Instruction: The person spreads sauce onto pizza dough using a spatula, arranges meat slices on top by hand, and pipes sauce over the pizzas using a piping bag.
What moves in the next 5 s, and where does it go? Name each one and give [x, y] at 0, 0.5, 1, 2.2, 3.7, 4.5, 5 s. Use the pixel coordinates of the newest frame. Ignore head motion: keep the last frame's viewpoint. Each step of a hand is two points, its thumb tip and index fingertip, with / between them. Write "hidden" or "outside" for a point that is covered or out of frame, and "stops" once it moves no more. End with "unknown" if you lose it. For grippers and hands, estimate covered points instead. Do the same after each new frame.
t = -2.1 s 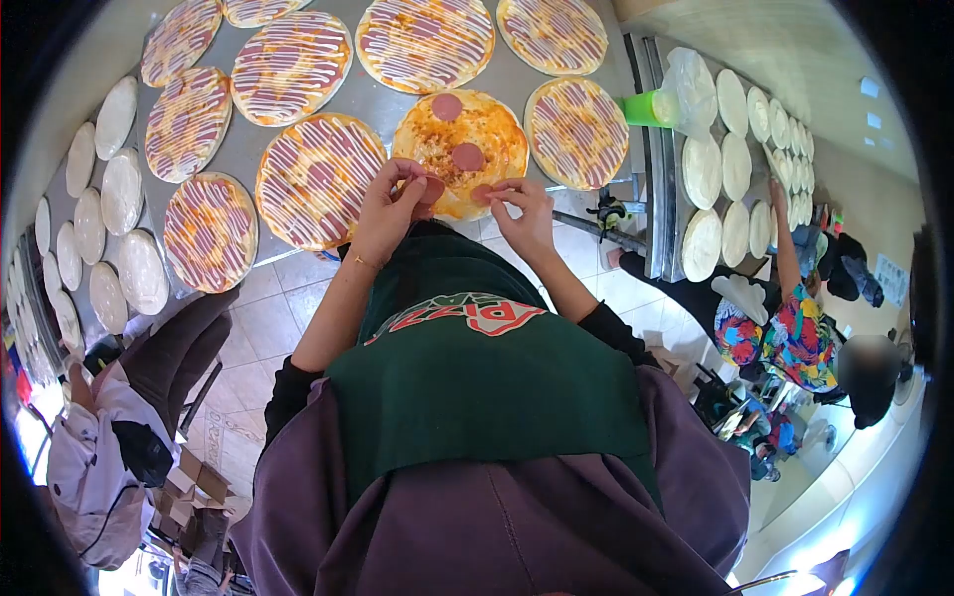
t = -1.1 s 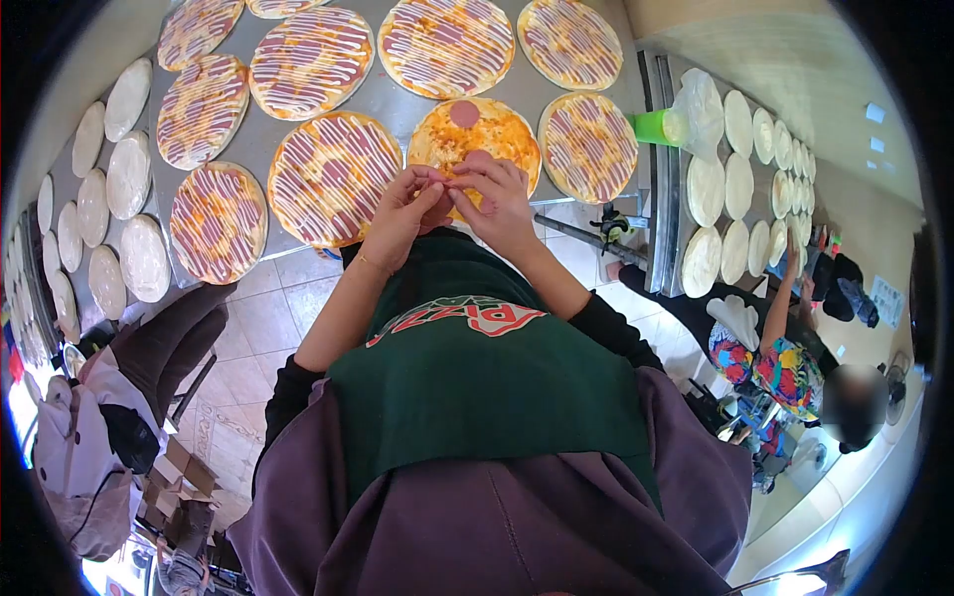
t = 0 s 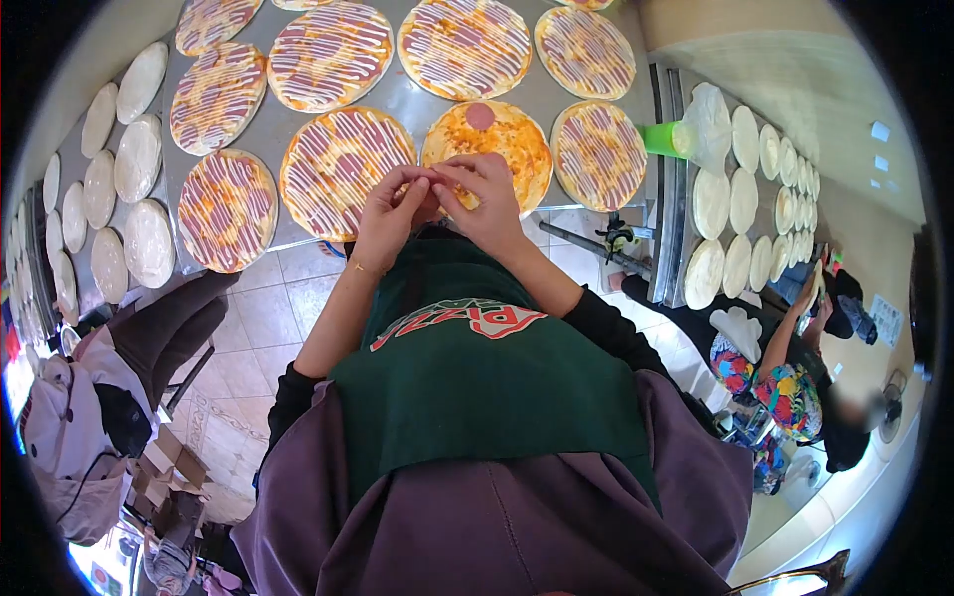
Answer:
stack of pink meat slices: [428, 203] [446, 191] [453, 191] [423, 194] [407, 189] [438, 195] [445, 198]
round pink meat slice: hidden [499, 175] [539, 158] hidden [539, 160] stops
round pink meat slice: hidden hidden hidden hidden hidden [496, 187] [533, 193]
left hand: [420, 179]/[432, 174] [446, 182]/[449, 167] [451, 183]/[457, 170] [420, 181]/[424, 167] [404, 180]/[408, 166] [435, 182]/[441, 172] [444, 185]/[450, 174]
right hand: [443, 188]/[442, 166] [516, 182]/[519, 174] [546, 177]/[544, 168] [534, 122]/[535, 114] [459, 159]/[454, 150] [505, 202]/[508, 191] [541, 218]/[538, 201]

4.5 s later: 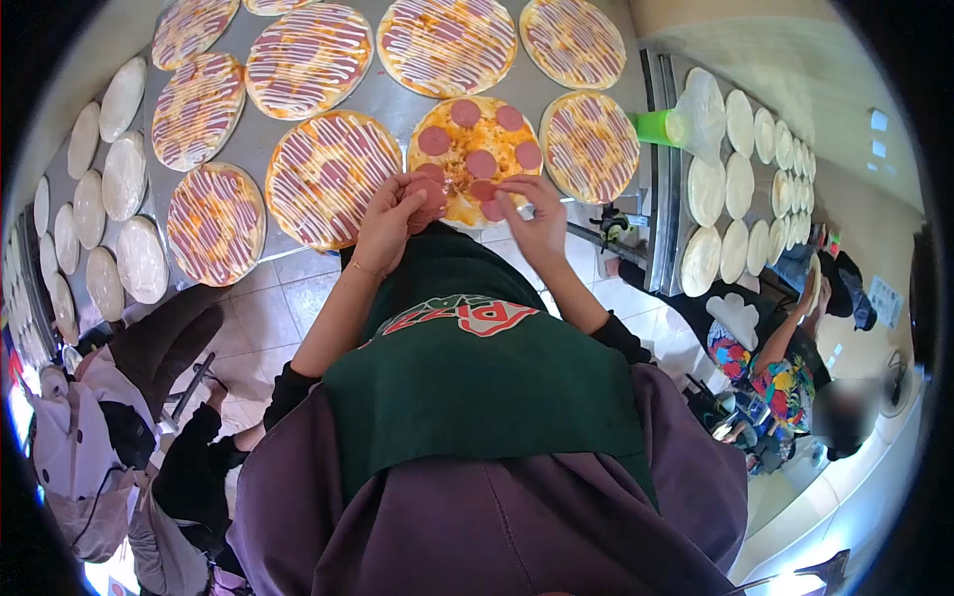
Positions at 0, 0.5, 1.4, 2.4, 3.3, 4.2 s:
stack of pink meat slices: [425, 200] [432, 203] [432, 210] [397, 210] [426, 221] [265, 433]
round pink meat slice: [483, 191] [518, 192] stops
left hand: [421, 187]/[427, 175] [430, 190]/[436, 178] [436, 205]/[438, 188] [398, 198]/[400, 190] [435, 226]/[438, 202] [267, 439]/[252, 419]
right hand: [494, 204]/[496, 193] [531, 216]/[528, 199] [496, 232]/[486, 209] [472, 214]/[472, 202] [504, 226]/[493, 204] [263, 413]/[244, 394]

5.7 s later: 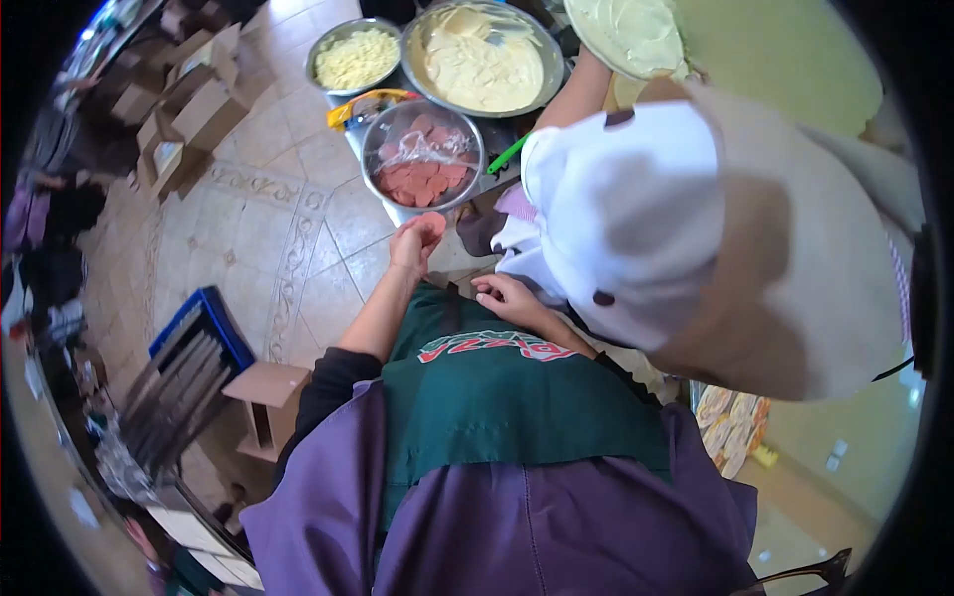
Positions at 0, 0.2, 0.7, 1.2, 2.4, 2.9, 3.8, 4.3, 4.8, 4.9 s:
stack of pink meat slices: [429, 226] [419, 191] hidden hidden hidden hidden hidden hidden hidden hidden
clear piping bag of white sauce: [726, 510] [726, 510] [726, 510] [726, 510] [726, 510] [726, 510] [717, 504] [733, 511] [769, 487] [775, 478]
left hand: [426, 228]/[422, 217] [416, 192]/[407, 186] [435, 210]/[432, 213] [542, 372]/[536, 362] [708, 503]/[714, 500] [715, 515]/[733, 502] [715, 510]/[717, 508] [733, 516]/[731, 517] [773, 495]/[772, 490] [776, 489]/[781, 485]
right hand: [479, 301]/[474, 284] [470, 276]/[470, 260] [490, 294]/[493, 292] [572, 440]/[573, 440] [668, 498]/[665, 504] [712, 523]/[712, 533] [715, 513]/[718, 520] [716, 502]/[716, 513] [744, 507]/[747, 513] [767, 487]/[771, 490]

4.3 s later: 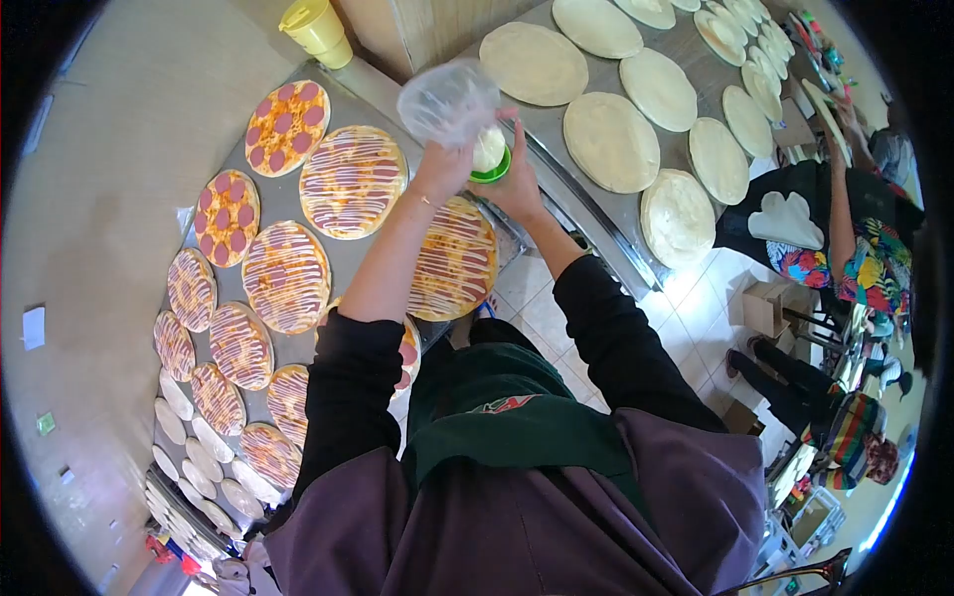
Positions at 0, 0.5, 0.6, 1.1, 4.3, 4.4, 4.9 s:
clear piping bag of white sauce: [464, 122] [261, 103] [221, 126] [179, 168] [167, 234] [166, 238] [174, 221]
left hand: [480, 121]/[492, 115] [248, 78]/[250, 88] [217, 108]/[208, 83] [149, 178]/[151, 151] [112, 221]/[129, 231] [114, 224]/[130, 232] [123, 211]/[140, 215]
right hand: [465, 187]/[523, 122] [379, 174]/[429, 75] [240, 183]/[258, 87] [161, 180]/[160, 138] [150, 221]/[148, 212] [149, 225]/[146, 215] [155, 213]/[152, 206]

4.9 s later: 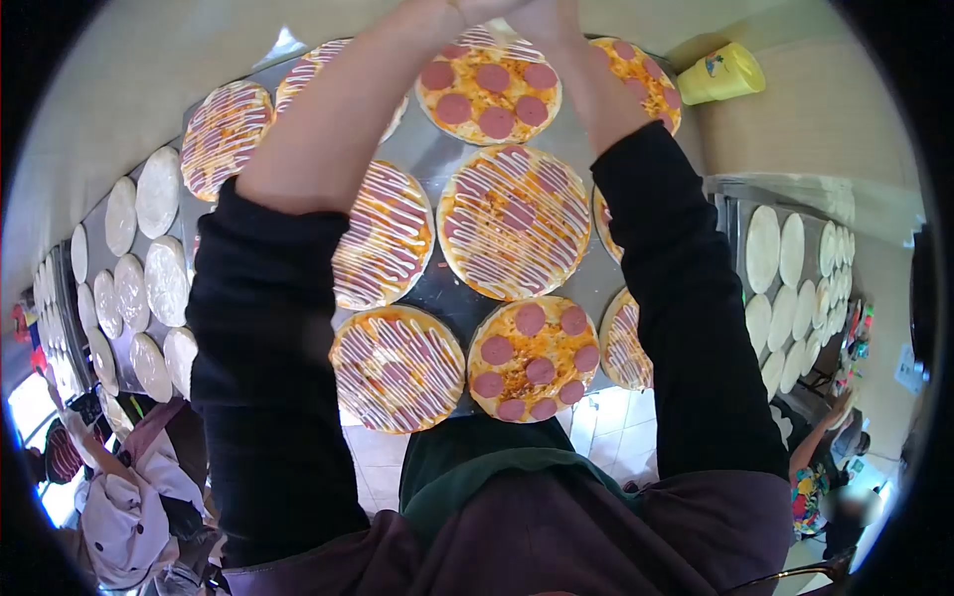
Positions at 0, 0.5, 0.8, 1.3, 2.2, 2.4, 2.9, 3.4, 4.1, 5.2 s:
clear piping bag of white sauce: [499, 22] [546, 46] [443, 30] [552, 57] [517, 58] [427, 52] [520, 73] [530, 92] [533, 102] [477, 113]
left hand: outside outside outside outside outside outside outside/[569, 7] outside/[584, 16] outside/[594, 20] outside/[513, 26]
right hand: outside outside outside [531, 0]/outside outside [413, 0]/outside [496, 11]/[514, 5] [507, 26]/[518, 16] [517, 31]/[524, 21] [453, 51]/[474, 40]

